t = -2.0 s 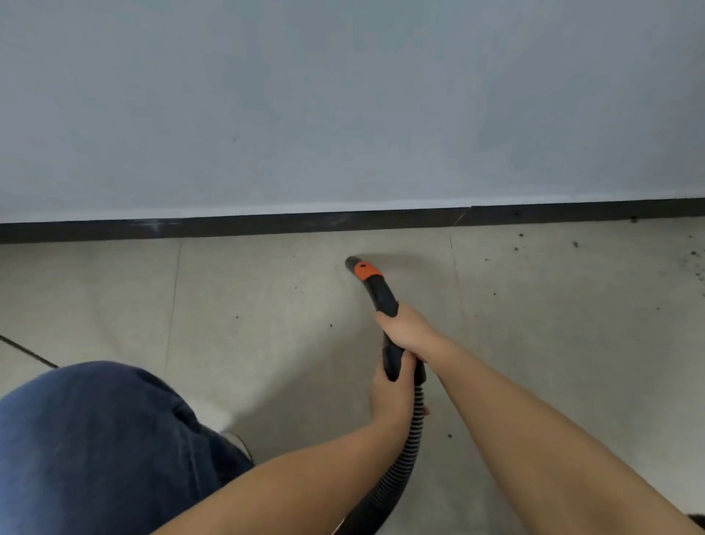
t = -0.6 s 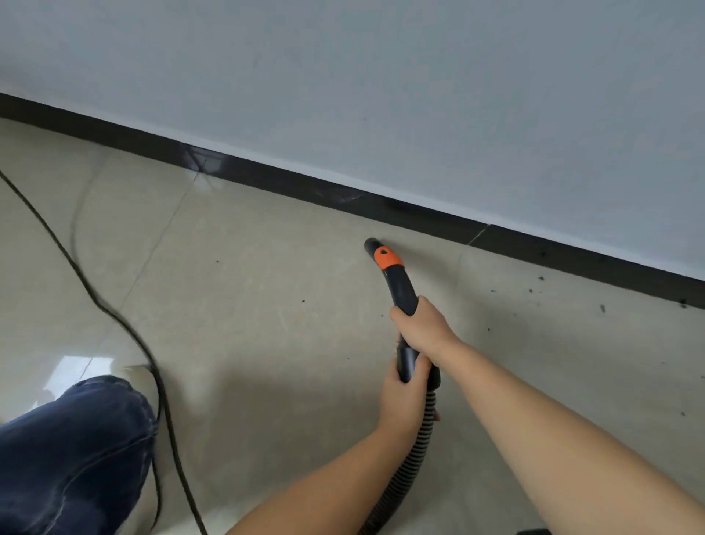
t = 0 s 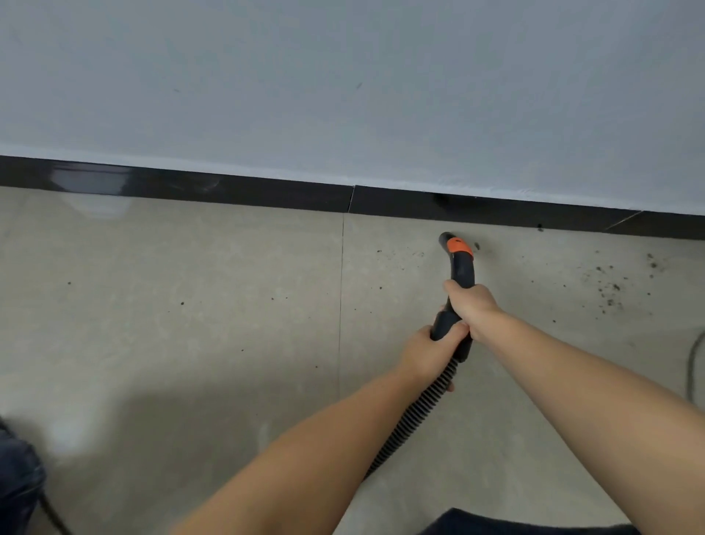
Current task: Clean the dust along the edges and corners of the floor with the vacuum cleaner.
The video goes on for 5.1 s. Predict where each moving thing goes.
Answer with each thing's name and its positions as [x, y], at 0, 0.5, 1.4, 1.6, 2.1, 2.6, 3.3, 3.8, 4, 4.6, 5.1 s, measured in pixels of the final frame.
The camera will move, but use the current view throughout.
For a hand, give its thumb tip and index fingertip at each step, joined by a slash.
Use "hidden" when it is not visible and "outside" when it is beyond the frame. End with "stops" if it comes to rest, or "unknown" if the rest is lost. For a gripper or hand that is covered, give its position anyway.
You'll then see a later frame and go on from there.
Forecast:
black vacuum hose with orange-trimmed nozzle: [454, 322] [420, 367] [491, 427] [547, 426] [645, 434] [668, 433] [698, 408] [611, 380] [571, 357] [595, 340] [610, 351]
left hand: [467, 320]/[454, 342] [435, 368]/[431, 378] [512, 440]/[497, 453] [574, 436]/[547, 453] [685, 441]/[639, 452] [698, 434]/[656, 447] outside/[691, 417] [629, 378]/[612, 377] [586, 351]/[572, 352] [623, 338]/[600, 347] [638, 352]/[614, 357]
right hand: [445, 285]/[449, 296] [396, 326]/[400, 333] [482, 377]/[481, 385] [547, 378]/[544, 385] [639, 384]/[629, 389] [654, 386]/[652, 393] [676, 362]/[680, 366] [584, 332]/[585, 334] [547, 309]/[548, 309] [587, 298]/[585, 304] [594, 309]/[593, 316]

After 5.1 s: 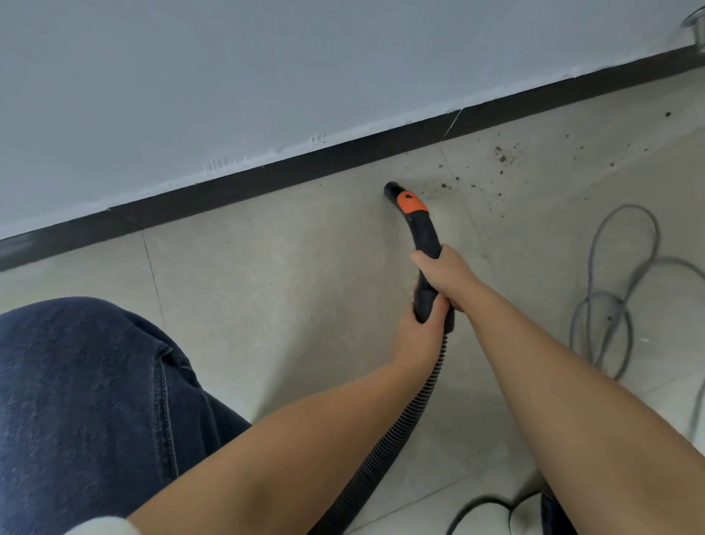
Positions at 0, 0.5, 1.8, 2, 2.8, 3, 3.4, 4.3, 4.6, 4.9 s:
black vacuum hose with orange-trimmed nozzle: [431, 296] [466, 305] [537, 248] [577, 234] [614, 257] [583, 252] [653, 273] [685, 268] [652, 241] [690, 229]
left hand: [445, 295]/[438, 299] [484, 305]/[473, 305] [565, 235]/[541, 255] [613, 224]/[585, 248] [655, 249]/[628, 272] [623, 239]/[593, 262] [693, 264]/[667, 289] outside/[684, 286] [688, 228]/[658, 253] outside/[700, 244]
right hand: [411, 255]/[417, 260] [455, 262]/[458, 266] [516, 211]/[513, 212] [560, 199]/[557, 203] [587, 224]/[585, 229] [561, 214]/[557, 218] [640, 234]/[632, 242] [679, 230]/[675, 241] [639, 202]/[631, 210] [679, 193]/[670, 203]

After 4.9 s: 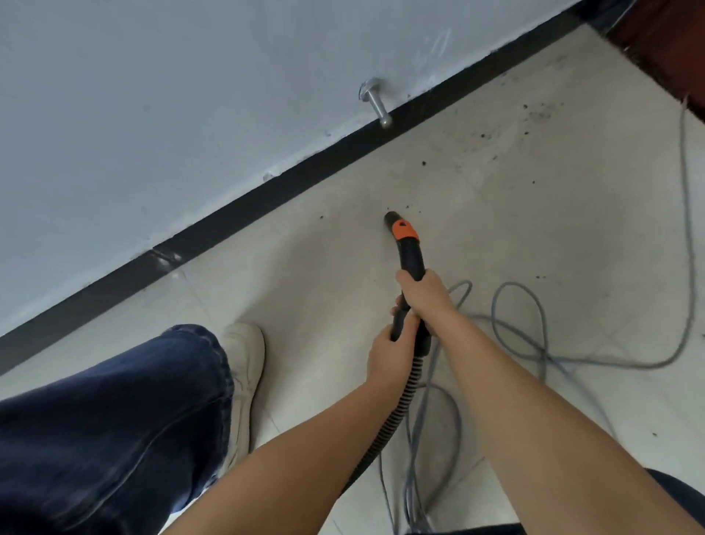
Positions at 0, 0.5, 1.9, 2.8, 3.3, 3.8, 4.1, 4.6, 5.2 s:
black vacuum hose with orange-trimmed nozzle: [410, 317] [378, 304] [414, 234] [443, 231] [464, 228] [498, 228] [479, 202] [552, 226] [521, 176]
left hand: [419, 308]/[424, 330] [383, 288]/[391, 300] [422, 200]/[424, 238] [456, 208]/[451, 245] [468, 217]/[472, 238] [506, 215]/[506, 238] [486, 190]/[485, 212] [569, 208]/[558, 240] [531, 161]/[527, 186]
right hand: [399, 275]/[403, 281] [351, 266]/[357, 267] [391, 204]/[396, 210] [442, 192]/[447, 202] [459, 186]/[463, 194] [498, 193]/[500, 202] [474, 163]/[476, 172] [547, 184]/[535, 200] [511, 141]/[508, 152]

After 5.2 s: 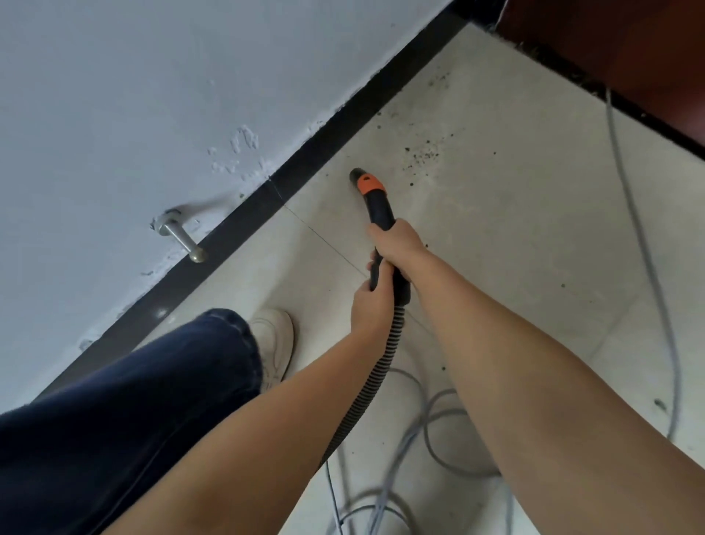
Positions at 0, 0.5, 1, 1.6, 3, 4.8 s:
black vacuum hose with orange-trimmed nozzle: [388, 269] [436, 267] [437, 270] [430, 256] [414, 206] [428, 302]
left hand: [385, 260]/[397, 278] [435, 257]/[447, 281] [440, 259]/[448, 283] [426, 247]/[439, 265] [415, 195]/[423, 221] [427, 294]/[445, 322]
right hand: [367, 229]/[374, 234] [419, 225]/[425, 233] [424, 229]/[430, 235] [416, 214]/[422, 220] [398, 170]/[401, 178] [401, 264]/[406, 274]

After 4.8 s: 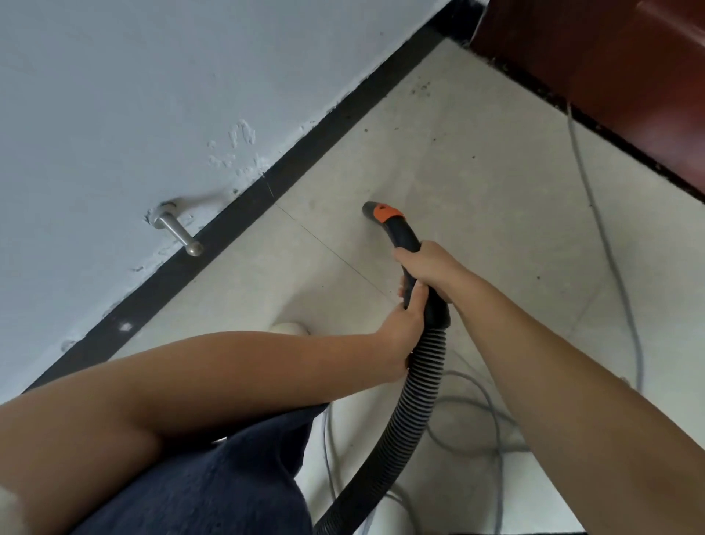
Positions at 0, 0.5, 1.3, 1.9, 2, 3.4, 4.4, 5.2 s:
black vacuum hose with orange-trimmed nozzle: [423, 291] [472, 347] [507, 390] [467, 262] [464, 242] [425, 194] [470, 160] [455, 143]
left hand: [424, 282]/[439, 310] [479, 338]/[489, 375] [520, 380]/[534, 420] [475, 251]/[469, 275] [470, 229]/[465, 255] [429, 180]/[421, 183] [475, 141]/[475, 165] [461, 128]/[459, 147]
right hand: [397, 256]/[402, 265] [439, 306]/[444, 322] [465, 342]/[470, 364] [465, 221]/[466, 232] [464, 200]/[465, 211] [404, 155]/[406, 163] [456, 128]/[457, 137] [439, 110]/[440, 119]

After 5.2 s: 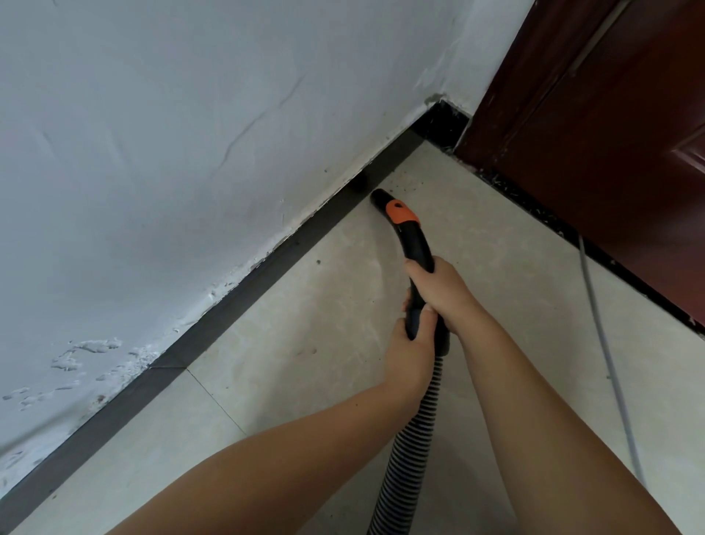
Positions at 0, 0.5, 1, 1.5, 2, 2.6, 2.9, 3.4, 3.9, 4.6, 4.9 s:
black vacuum hose with orange-trimmed nozzle: [425, 312] [438, 294] [443, 277] [460, 236] [456, 293] [467, 331] [447, 375] [507, 413] [504, 390] [483, 338] [535, 370]
left hand: [431, 302]/[432, 310] [445, 283]/[447, 299] [449, 265]/[447, 279] [468, 225]/[464, 253] [462, 282]/[460, 295] [469, 316]/[476, 336] [446, 363]/[455, 373] [512, 405]/[535, 436] [513, 383]/[508, 409] [488, 328]/[484, 356] [541, 363]/[532, 397]
right hand: [405, 264]/[407, 273] [423, 248]/[422, 256] [430, 232]/[429, 242] [451, 197]/[449, 208] [422, 253]/[427, 263] [420, 301]/[425, 308] [394, 352]/[401, 360] [461, 361]/[463, 367] [488, 332]/[488, 340] [491, 284]/[492, 294] [532, 314]/[534, 323]

